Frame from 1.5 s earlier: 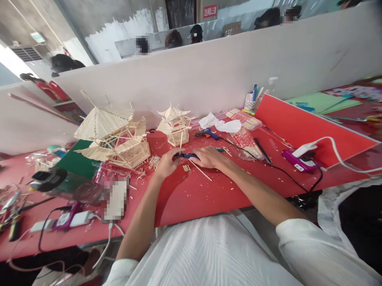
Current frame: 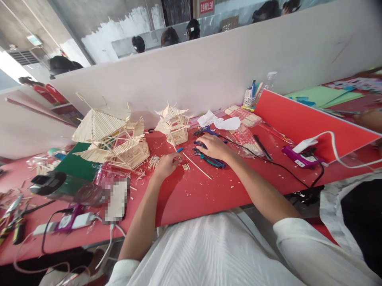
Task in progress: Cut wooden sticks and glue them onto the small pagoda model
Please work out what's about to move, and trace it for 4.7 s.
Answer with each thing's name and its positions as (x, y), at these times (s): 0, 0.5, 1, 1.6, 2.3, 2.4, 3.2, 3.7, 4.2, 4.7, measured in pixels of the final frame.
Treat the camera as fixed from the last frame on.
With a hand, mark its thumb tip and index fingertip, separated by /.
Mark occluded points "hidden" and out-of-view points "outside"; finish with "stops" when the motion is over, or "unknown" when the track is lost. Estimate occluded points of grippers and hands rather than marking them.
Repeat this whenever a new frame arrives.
blue-handled cutting pliers: (207, 158) (216, 144) stops
thin wooden stick: (175, 148) (187, 147) (192, 146) (191, 148) (188, 151) (188, 152) stops
left hand: (178, 161)/(183, 159) (184, 163)/(189, 158) (181, 161)/(181, 158) (180, 163)/(182, 162) (184, 167)/(184, 165) (185, 167)/(185, 164) (130, 197)/(137, 184) (110, 203)/(114, 188) (110, 206)/(112, 195) (111, 214)/(101, 215)
right hand: (197, 148)/(196, 144) (191, 154)/(183, 153) (194, 149)/(189, 149) (193, 151)/(189, 153) (191, 154)/(186, 156) (191, 155)/(186, 157) stops

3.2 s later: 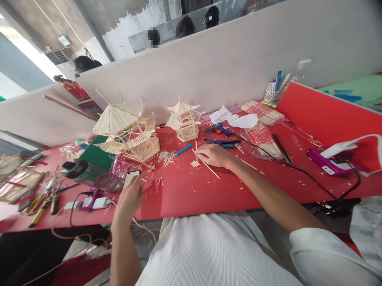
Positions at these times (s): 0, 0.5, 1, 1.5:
left hand: (141, 187)/(147, 176) (123, 190)/(127, 178) (123, 193)/(125, 184) (124, 200)/(116, 200)

